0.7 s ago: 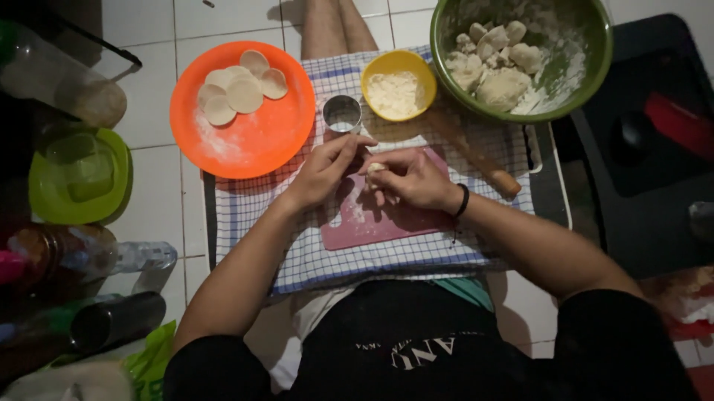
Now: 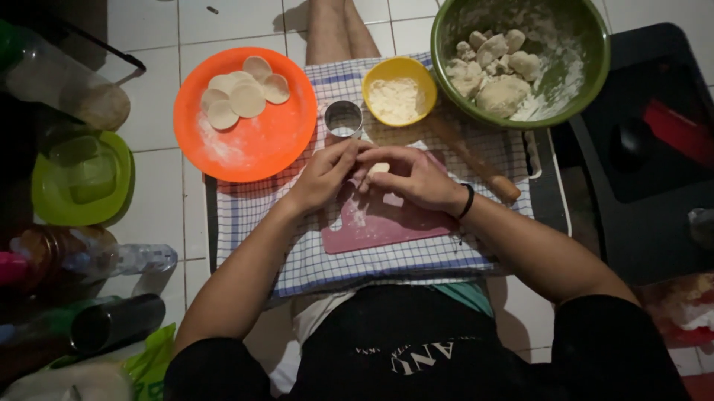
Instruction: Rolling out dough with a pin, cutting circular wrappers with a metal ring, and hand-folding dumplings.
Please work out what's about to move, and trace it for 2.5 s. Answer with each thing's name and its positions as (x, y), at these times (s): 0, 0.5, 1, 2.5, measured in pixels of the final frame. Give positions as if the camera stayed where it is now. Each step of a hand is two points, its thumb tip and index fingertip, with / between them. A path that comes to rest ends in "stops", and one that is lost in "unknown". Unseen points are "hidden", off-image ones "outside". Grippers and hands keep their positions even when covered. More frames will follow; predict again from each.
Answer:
right hand: (359, 178)/(348, 162) (373, 175)/(364, 174) (370, 167)/(352, 160) (370, 189)/(360, 168)

